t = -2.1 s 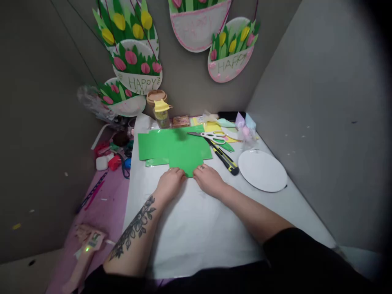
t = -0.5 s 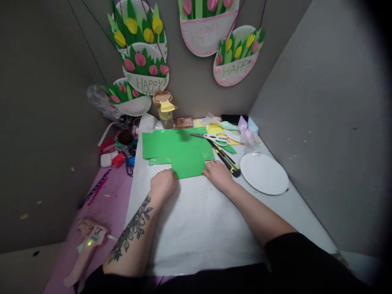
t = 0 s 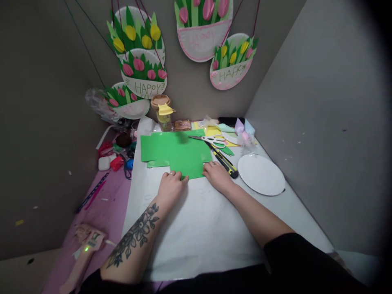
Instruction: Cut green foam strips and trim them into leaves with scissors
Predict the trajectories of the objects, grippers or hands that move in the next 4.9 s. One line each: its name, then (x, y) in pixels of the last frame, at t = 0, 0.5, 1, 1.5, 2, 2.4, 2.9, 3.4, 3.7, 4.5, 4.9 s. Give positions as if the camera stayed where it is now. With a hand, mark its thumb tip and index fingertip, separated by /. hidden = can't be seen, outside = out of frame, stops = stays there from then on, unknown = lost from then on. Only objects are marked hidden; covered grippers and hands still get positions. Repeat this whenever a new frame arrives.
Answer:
left hand: (183, 184)/(187, 178) (176, 185)/(179, 181) (173, 182)/(176, 184) (178, 177)/(181, 179) (180, 177)/(181, 179) (189, 184)/(191, 178) (185, 195)/(178, 184) (171, 181)/(172, 182) (170, 179)/(174, 178) (173, 184)/(175, 185) (176, 180)/(175, 184)
right hand: (204, 172)/(204, 171) (197, 186)/(199, 174) (200, 183)/(202, 172) (185, 199)/(184, 177) (187, 198)/(185, 178) (200, 186)/(202, 174) (201, 186)/(203, 174) (194, 189)/(194, 177) (213, 171)/(210, 172) (204, 178)/(202, 180) (202, 177)/(200, 179)

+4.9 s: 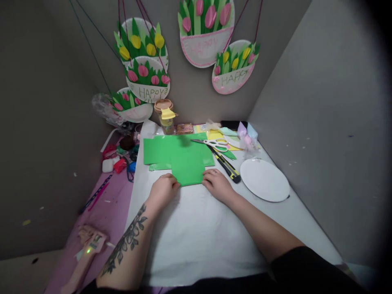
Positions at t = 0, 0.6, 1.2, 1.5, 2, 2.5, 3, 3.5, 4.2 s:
green foam sheet: (187, 168) (188, 168) (188, 166) (188, 167) (188, 168) (180, 165) stops
black and yellow utility knife: (227, 167) (227, 167) (227, 167) (227, 167) (224, 159) (227, 163) (213, 175) (214, 176) (220, 175)
left hand: (177, 184)/(177, 187) (176, 182)/(175, 186) (182, 187)/(191, 185) (173, 188)/(176, 188) (175, 183)/(179, 183) (171, 180)/(173, 183) (180, 181)/(186, 179) (181, 184)/(191, 180) (182, 181)/(185, 178)
right hand: (203, 181)/(202, 183) (203, 177)/(203, 180) (199, 184)/(191, 184) (211, 183)/(202, 183) (220, 169)/(217, 160) (227, 171)/(225, 162) (215, 180)/(210, 170) (214, 180)/(207, 170) (222, 182)/(217, 172)

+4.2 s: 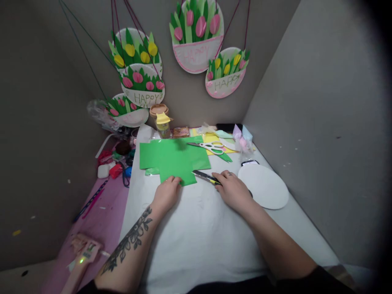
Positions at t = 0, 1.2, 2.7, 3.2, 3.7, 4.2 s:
green foam sheet: (176, 170) (163, 167) (164, 169) (164, 170) (170, 169) (169, 169)
black and yellow utility knife: (212, 180) (204, 177) (205, 182) stops
left hand: (178, 185)/(181, 182) (168, 186)/(177, 183) (173, 185)/(176, 185) (168, 184)/(168, 184) (174, 182)/(178, 182) (178, 185)/(181, 186)
right hand: (219, 185)/(213, 175) (207, 179)/(197, 174) (208, 186)/(198, 181) (207, 180)/(199, 174) (209, 180)/(198, 176) (210, 183)/(200, 178)

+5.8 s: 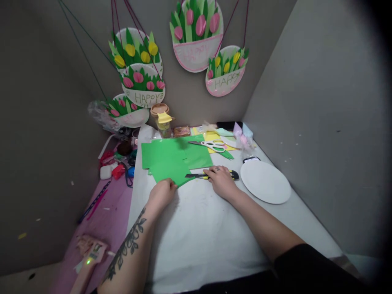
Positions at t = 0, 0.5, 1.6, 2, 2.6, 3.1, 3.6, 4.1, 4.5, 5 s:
black and yellow utility knife: (208, 176) (204, 181) (203, 182) (200, 185) (189, 193) (190, 191) (208, 172) stops
right hand: (210, 179)/(203, 173) (207, 182)/(199, 177) (205, 184)/(197, 179) (203, 188)/(194, 182) (190, 197)/(182, 190) (198, 195)/(189, 185) (211, 177)/(209, 169) stops

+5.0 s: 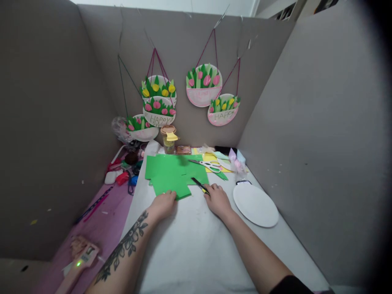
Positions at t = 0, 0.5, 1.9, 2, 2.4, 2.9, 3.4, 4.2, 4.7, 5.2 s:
black and yellow utility knife: (204, 189) (204, 189) (205, 187) (207, 185) (210, 183) (220, 193) stops
narrow green foam strip: hidden hidden (184, 197) (183, 197) (189, 198) (192, 194) (186, 189) (188, 194) (192, 200) (179, 188)
left hand: (174, 201)/(175, 200) (175, 202)/(174, 200) (175, 204)/(175, 203) (174, 204)/(174, 203) (178, 201)/(179, 202) (178, 197)/(178, 200) (192, 199)/(188, 205) (192, 198)/(187, 204) (194, 204)/(193, 209) (183, 190)/(178, 198)
right hand: (206, 194)/(205, 185) (207, 194)/(205, 185) (207, 193)/(206, 184) (209, 192)/(208, 183) (208, 190)/(208, 181) (206, 192)/(203, 195) (191, 204)/(194, 210) (193, 209)/(198, 214) (196, 213)/(196, 216) (198, 204)/(197, 209)

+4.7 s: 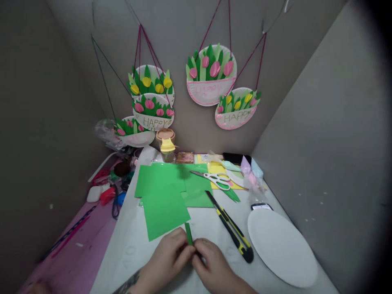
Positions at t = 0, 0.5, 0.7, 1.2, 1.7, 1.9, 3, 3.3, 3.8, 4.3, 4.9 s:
white-handled scissors: (214, 178) (214, 178) (214, 178) (210, 177) (211, 219) (212, 218) (204, 245) (203, 243) (203, 241) stops
narrow green foam strip: (189, 236) (172, 219) (160, 214) (165, 214) (161, 212) (137, 206) (164, 198) (167, 199) (172, 205) (173, 203) (179, 207)
left hand: (192, 247)/(189, 254) (177, 224)/(171, 234) (165, 212)/(162, 220) (173, 215)/(168, 222) (172, 217)/(168, 212) (153, 214)/(150, 208) (181, 211)/(174, 199) (182, 212)/(175, 200) (183, 213)/(176, 201) (183, 212)/(177, 201) (188, 214)/(182, 219)
right hand: (194, 255)/(194, 261) (197, 247)/(195, 255) (212, 207)/(210, 209) (216, 183)/(219, 179) (206, 235)/(211, 238) (207, 240)/(212, 242) (203, 278)/(199, 261) (201, 277)/(199, 260) (201, 274)/(198, 259) (208, 273)/(201, 261) (207, 271)/(202, 260)

